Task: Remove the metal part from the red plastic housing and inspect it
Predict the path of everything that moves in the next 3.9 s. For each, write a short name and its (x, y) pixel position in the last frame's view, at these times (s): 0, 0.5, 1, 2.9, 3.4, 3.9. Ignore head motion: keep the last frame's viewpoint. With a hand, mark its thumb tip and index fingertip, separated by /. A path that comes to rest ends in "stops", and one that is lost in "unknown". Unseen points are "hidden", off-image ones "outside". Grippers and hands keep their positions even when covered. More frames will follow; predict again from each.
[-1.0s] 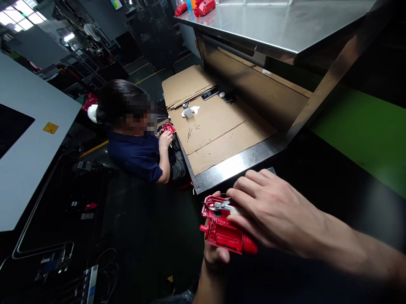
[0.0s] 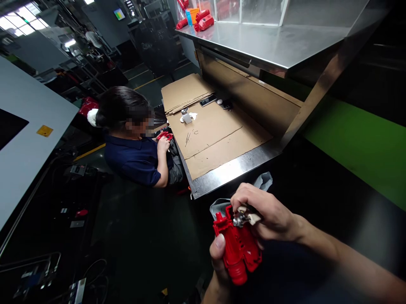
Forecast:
red plastic housing: (236, 247) (217, 219) (221, 216) (230, 245) (232, 242) (235, 238)
metal cutters with cream handles: (247, 217) (290, 199) (322, 185) (265, 220) (267, 226) hidden
left hand: (218, 232)/(247, 227) (204, 206)/(229, 201) (202, 203)/(235, 193) (216, 218)/(245, 208) unknown

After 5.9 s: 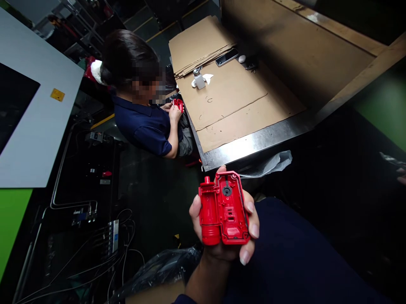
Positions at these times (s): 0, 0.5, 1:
red plastic housing: (223, 209) (218, 205) (218, 197)
left hand: (194, 192)/(223, 166) (187, 195)/(211, 160) (202, 197)/(199, 164)

